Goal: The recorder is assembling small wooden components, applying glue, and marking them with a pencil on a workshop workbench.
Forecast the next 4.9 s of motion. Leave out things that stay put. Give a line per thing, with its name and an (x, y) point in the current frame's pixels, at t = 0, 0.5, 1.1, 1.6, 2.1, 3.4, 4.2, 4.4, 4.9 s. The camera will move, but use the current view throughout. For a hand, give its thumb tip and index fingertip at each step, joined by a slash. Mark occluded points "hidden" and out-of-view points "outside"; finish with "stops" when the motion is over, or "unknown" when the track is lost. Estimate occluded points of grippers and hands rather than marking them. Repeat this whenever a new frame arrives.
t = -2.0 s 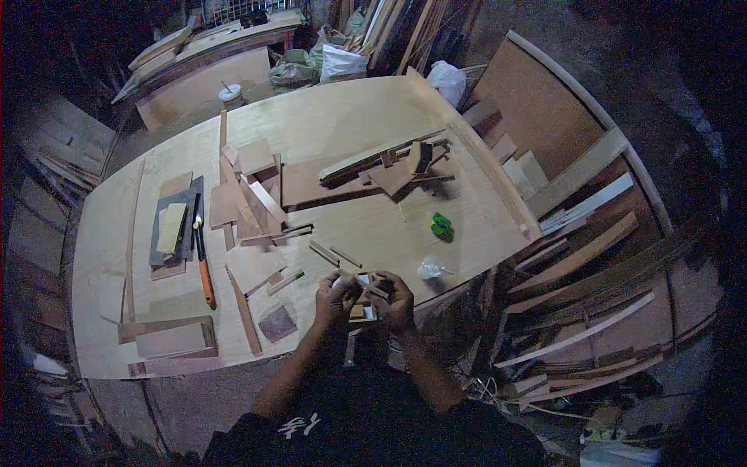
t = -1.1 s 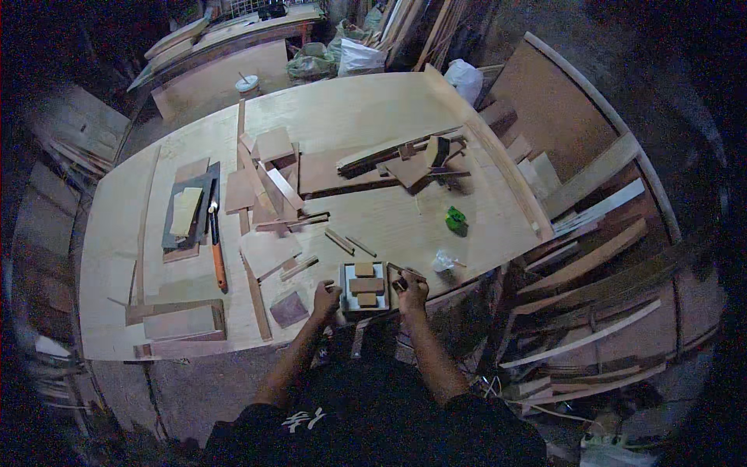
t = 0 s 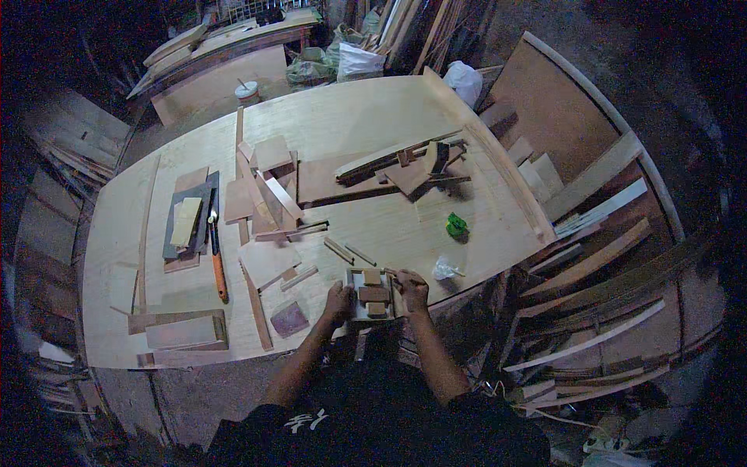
thin wooden strip: (404, 277) (378, 270) (370, 262) (369, 260) (367, 262) stops
left hand: (347, 290)/(346, 291) (354, 287)/(349, 284) (355, 287)/(352, 285) (356, 288)/(354, 282) stops
right hand: (399, 277)/(398, 272) (372, 272)/(379, 265) (369, 268)/(375, 260) (365, 268)/(370, 256) (363, 270)/(370, 258) (360, 272)/(366, 261) stops

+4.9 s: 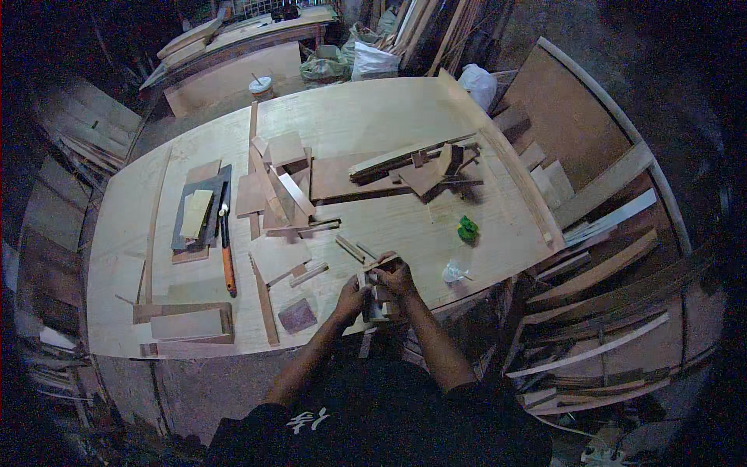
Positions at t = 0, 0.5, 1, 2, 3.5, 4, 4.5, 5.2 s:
thin wooden strip: (381, 263) (380, 263) (376, 264) (363, 275) (352, 293) stops
left hand: (371, 287)/(374, 278) (370, 288)/(371, 281) (368, 288)/(369, 279) (359, 293)/(361, 291) (353, 301)/(344, 293) (346, 295)/(339, 285) (351, 276)/(352, 271) (347, 279)/(346, 276)
right hand: (375, 272)/(380, 262) (373, 272)/(379, 261) (370, 274)/(376, 262) (360, 280)/(362, 273) (354, 277)/(359, 280) (350, 280)/(357, 279) (353, 283)/(355, 277) (402, 283)/(402, 275)

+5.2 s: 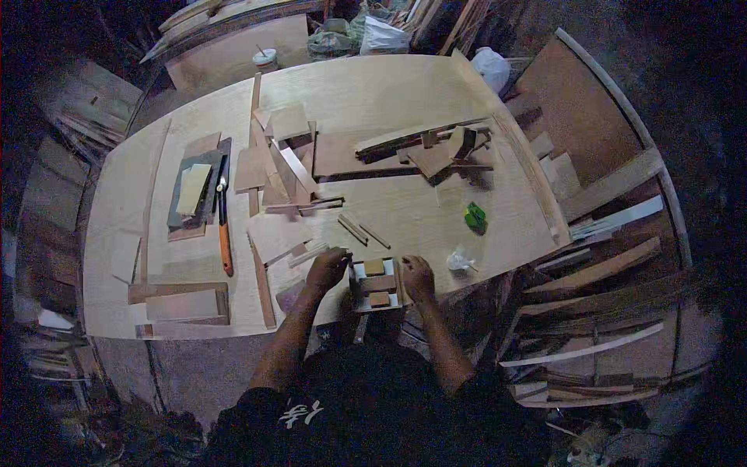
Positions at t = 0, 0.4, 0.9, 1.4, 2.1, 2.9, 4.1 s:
thin wooden strip: (351, 274) (355, 273) (350, 273) (329, 263) (311, 274) stops
pencil: hidden (443, 283) (419, 277) (396, 264) (366, 260) (364, 262) (356, 260)
short wooden stick: (375, 236) (375, 236) (375, 236) (375, 236) (375, 236) (375, 236) (360, 229)
left hand: (349, 261)/(348, 258) (350, 262)/(352, 255) (345, 267)/(348, 260) (329, 269)/(333, 266) (301, 272)/(307, 266) (300, 270)/(305, 269) (310, 274)/(311, 275)
right hand: (405, 268)/(406, 259) (437, 286)/(437, 279) (423, 280)/(426, 278) (395, 269)/(395, 262) (366, 264)/(367, 258) (365, 267)/(366, 261) (359, 258)/(357, 255)

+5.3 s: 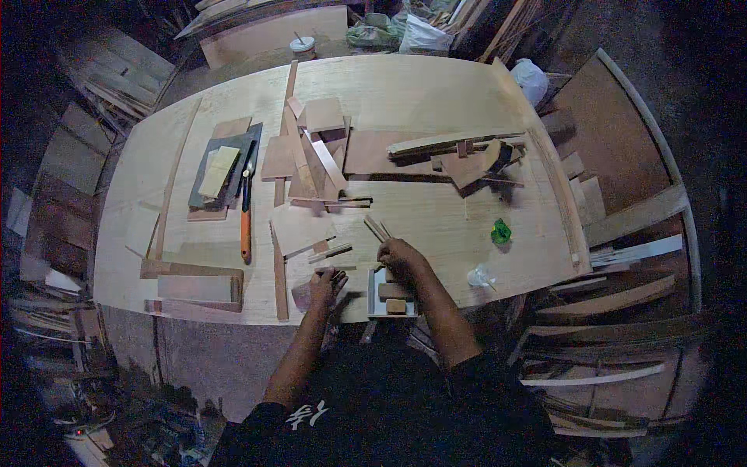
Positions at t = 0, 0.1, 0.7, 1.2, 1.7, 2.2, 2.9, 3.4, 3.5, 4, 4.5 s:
thin wooden strip: (336, 270) (342, 267) (351, 263) (348, 251) (348, 249) (356, 257) (370, 273) stops
pencil: (381, 266) (386, 267) (393, 258) (396, 260) (405, 264) (409, 267) (405, 270) stops
left hand: (334, 271)/(331, 272) (336, 268)/(335, 271) (352, 269)/(350, 265) (345, 259)/(347, 250) (353, 262)/(354, 254) (360, 263)/(360, 261) (368, 266)/(367, 260) stops
right hand: (384, 261)/(384, 259) (389, 261)/(390, 259) (397, 258)/(396, 255) (403, 259)/(402, 257) (410, 265)/(408, 264) (413, 269)/(411, 268) (409, 270)/(406, 268) (409, 270)/(407, 268) (409, 270)/(407, 268) (407, 271)/(406, 268) (403, 273)/(404, 266)

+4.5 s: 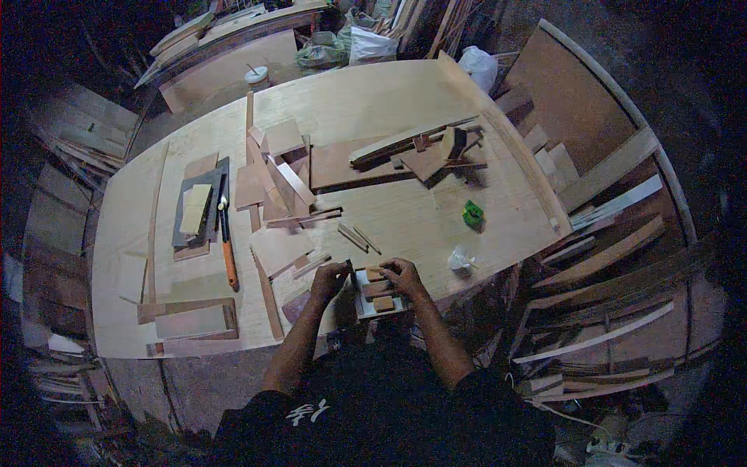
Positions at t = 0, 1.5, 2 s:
pencil: (381, 270) (365, 274) (362, 279)
right hand: (383, 272)/(383, 266) (366, 279)/(367, 272) (365, 284)/(367, 278)

